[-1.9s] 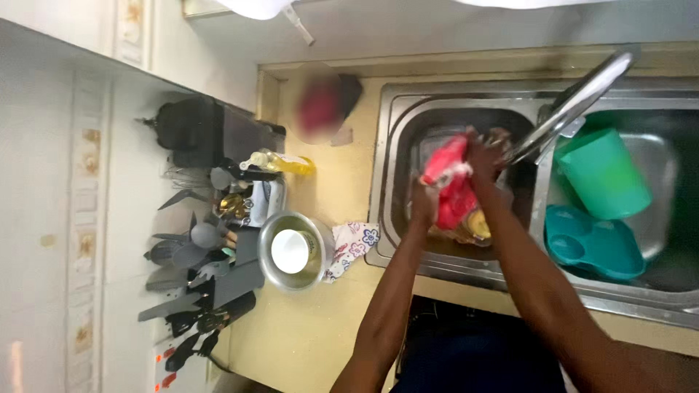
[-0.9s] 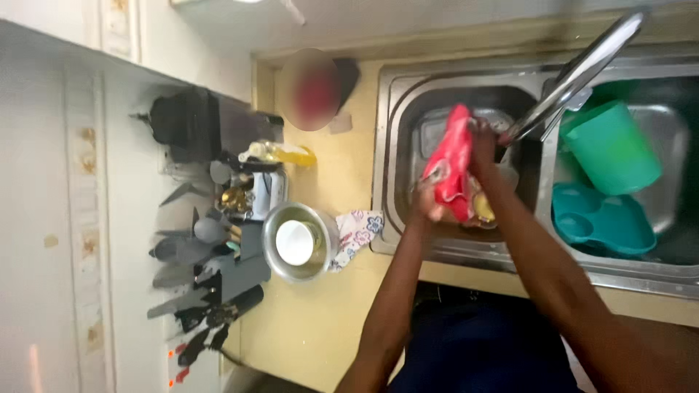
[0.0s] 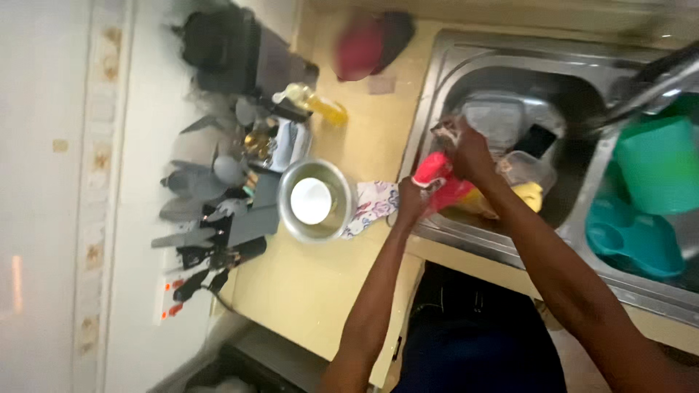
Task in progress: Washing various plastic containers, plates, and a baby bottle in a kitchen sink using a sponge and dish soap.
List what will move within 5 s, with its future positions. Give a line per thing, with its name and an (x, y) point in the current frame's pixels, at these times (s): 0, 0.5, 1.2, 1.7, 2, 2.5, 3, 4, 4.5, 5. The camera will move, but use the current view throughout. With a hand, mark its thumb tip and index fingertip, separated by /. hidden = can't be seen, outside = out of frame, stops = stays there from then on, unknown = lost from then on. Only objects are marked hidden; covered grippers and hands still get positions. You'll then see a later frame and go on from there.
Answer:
red divided plastic plate: (440, 181) (432, 200) (430, 193) (436, 187) (438, 187) (441, 199) (440, 204) (694, 216) (691, 246) (691, 246)
dark green scouring sponge: (448, 131) (436, 157) (457, 161) (428, 151) (457, 194) (473, 180) (445, 157) (690, 290) (693, 288) (606, 203)
clear plastic container: (524, 178) (524, 178) (524, 178) (524, 178) (524, 178) (524, 178) (524, 178) (524, 178) (524, 178) (499, 179)
left hand: (443, 177)/(438, 175) (424, 190)/(426, 188) (419, 186)/(412, 187) (408, 193)/(400, 188) (419, 183)/(408, 181) (426, 182)/(412, 181) (421, 187)/(410, 187) (648, 215)/(664, 193) (542, 193)/(546, 182) (466, 188)/(468, 188)
right hand: (441, 128)/(448, 119) (437, 162)/(438, 155) (450, 156)/(457, 154) (427, 164)/(427, 147) (448, 203)/(460, 189) (462, 172)/(473, 172) (440, 168)/(444, 157) (679, 291)/(695, 286) outside (614, 197)/(619, 198)

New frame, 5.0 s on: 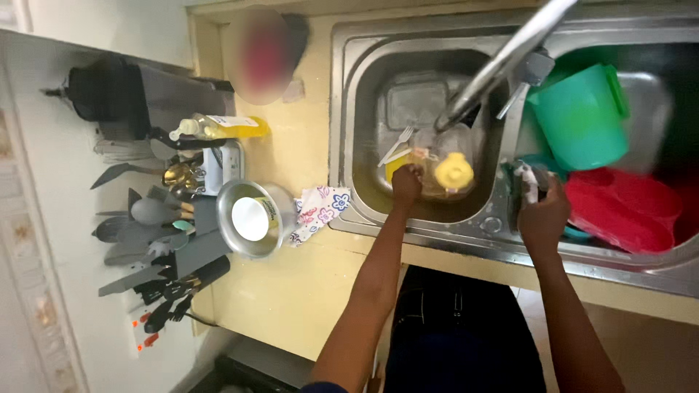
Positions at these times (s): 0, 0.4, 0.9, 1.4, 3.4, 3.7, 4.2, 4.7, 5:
dark green scouring sponge: (526, 181) (525, 176) (519, 96) (487, 134) (500, 106) (457, 121) (411, 101) (426, 108) (426, 135)
clear plastic container: (446, 162) (441, 146) (430, 128) (439, 144) (415, 137) (406, 105) (406, 94) (425, 131) (419, 131)
baby bottle with yellow cap: (451, 171) (411, 161) (399, 164) (391, 166) hidden (386, 151) stops
metal faucet lever handle: (533, 71) (533, 71) (539, 66) (549, 67) (527, 72) (535, 74) stops
left hand: (418, 175)/(421, 173) (425, 168)/(424, 161) (413, 149)/(403, 138) (389, 173)/(388, 175) (407, 129)/(381, 112) (388, 127)/(375, 93) (389, 124)/(360, 90) (399, 122)/(393, 105) (385, 113)/(382, 96)
right hand: (531, 175)/(539, 173) (528, 167)/(538, 162) (514, 98)/(544, 88) (475, 143)/(495, 123) (495, 107)/(509, 100) (457, 126)/(480, 96) (411, 95)/(428, 79) (426, 125)/(428, 120) (422, 155)/(426, 153)

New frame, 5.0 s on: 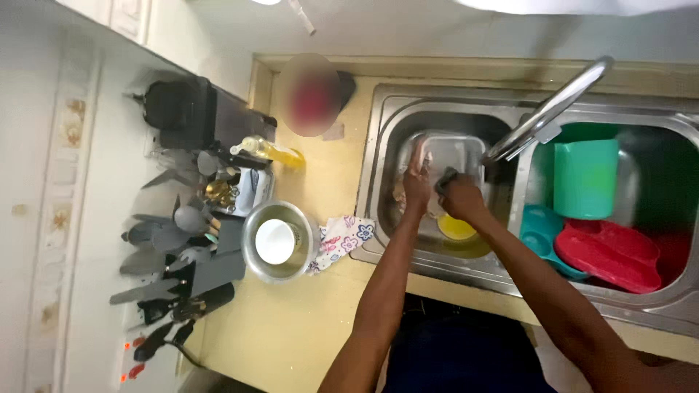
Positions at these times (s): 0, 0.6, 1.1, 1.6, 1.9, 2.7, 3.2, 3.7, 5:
dark green scouring sponge: (447, 180) (441, 167) (435, 196) (427, 184) (454, 164) (518, 177) (455, 165) (449, 178) (513, 170)
clear plastic container: (452, 169) (453, 184) (451, 172) (446, 171) (457, 179) (464, 179) (463, 184) (466, 169) (457, 147)
left hand: (421, 153)/(417, 140) (431, 170)/(421, 151) (425, 161)/(419, 144) (414, 169)/(414, 164) (436, 168)/(423, 154) (436, 163)/(424, 160) (436, 172)/(431, 152) (426, 159)/(434, 152) (432, 156)/(437, 128)
right hand: (443, 197)/(445, 196) (434, 177)/(436, 174) (432, 201)/(434, 202) (427, 189)/(420, 178) (450, 171)/(450, 165) (497, 166)/(503, 167) (454, 174)/(452, 162) (445, 183)/(451, 186) (515, 179)/(513, 158)

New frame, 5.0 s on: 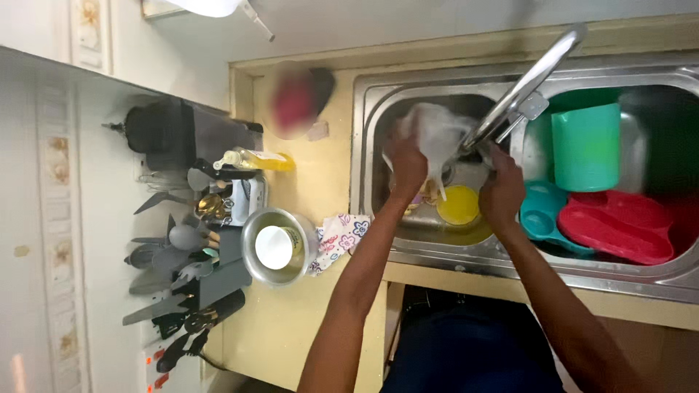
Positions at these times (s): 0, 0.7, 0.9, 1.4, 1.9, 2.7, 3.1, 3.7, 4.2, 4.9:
dark green scouring sponge: (488, 156) (473, 162) (457, 160) (430, 160) (417, 151) (452, 144) (461, 153) (446, 143) (429, 156) (453, 154)
clear plastic container: (435, 136) (445, 175) (445, 169) (441, 181) (423, 181) (442, 181) (433, 185) (430, 179) (411, 187) (428, 188)
left hand: (411, 149)/(412, 120) (421, 155)/(437, 148) (436, 162)/(426, 152) (418, 165)/(414, 159) (402, 154)/(411, 172) (418, 160)/(423, 162) (396, 177)/(400, 153) (409, 162)/(413, 184) (406, 169)/(406, 186) (392, 190)/(393, 171)
right hand: (492, 166)/(486, 145) (459, 158)/(475, 137) (440, 180)/(442, 168) (422, 168)/(422, 173) (415, 159)/(416, 151) (441, 146)/(446, 144) (449, 141)/(442, 132) (440, 162)/(440, 152) (423, 167)/(427, 147) (447, 165)/(440, 150)

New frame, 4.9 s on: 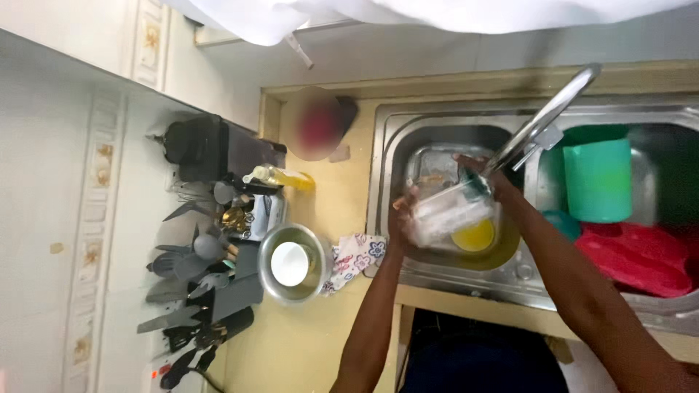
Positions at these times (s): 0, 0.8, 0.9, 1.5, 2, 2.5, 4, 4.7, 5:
dark green scouring sponge: (473, 180) (469, 156) (477, 156) (449, 180) (458, 175) (468, 227) (443, 230) (453, 210) (447, 199)
clear plastic container: (449, 212) (456, 205) (457, 199) (432, 209) (443, 204) (441, 182) (458, 207) (455, 194) (463, 199)
left hand: (413, 213)/(415, 194) (417, 184)/(424, 184) (420, 181)/(427, 181) (434, 180)/(436, 189) (422, 183)/(434, 194) (407, 181)/(410, 183) (439, 184)/(433, 174) (429, 171)/(425, 166) (430, 184)/(425, 180)
right hand: (468, 191)/(461, 176) (454, 166)/(458, 144) (462, 164)/(472, 145) (449, 175)/(456, 180) (450, 180)/(450, 169) (483, 189)/(466, 193) (436, 237)/(434, 225) (450, 219)/(448, 217) (449, 205)/(450, 204)

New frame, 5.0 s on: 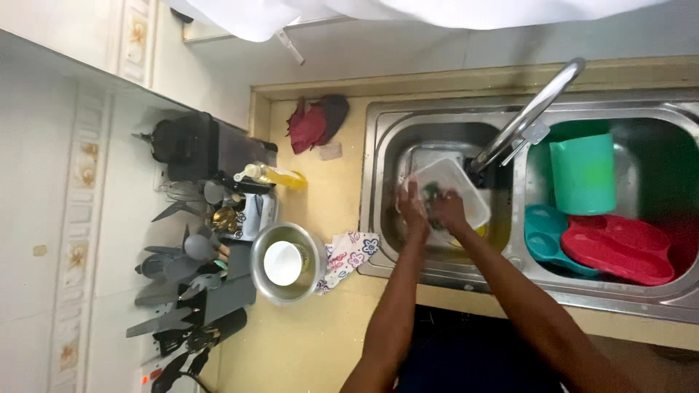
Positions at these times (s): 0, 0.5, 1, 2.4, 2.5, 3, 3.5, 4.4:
dark green scouring sponge: (434, 195) (432, 172) (444, 223) (550, 231) (540, 232) (526, 226) (517, 231) (437, 176)
clear plastic container: (449, 195) (459, 204) (429, 178) (637, 192) stops
clear rectangular plastic lid: (435, 157) (435, 157) (435, 157) (435, 157) (435, 157) (438, 163) (442, 163) (439, 180)
left hand: (416, 180)/(411, 176) (420, 183)/(411, 187) (430, 170)/(410, 165) (417, 205)/(398, 189) (424, 200)/(405, 179) (413, 173)/(404, 163) (421, 172)/(415, 164) (435, 214)/(422, 195)
right hand: (436, 201)/(437, 200) (431, 183)/(430, 168) (446, 222)/(445, 219) (552, 218)/(559, 214) (540, 224)/(539, 211) (525, 212)/(536, 219) (508, 246)/(500, 223) (442, 182)/(438, 181)

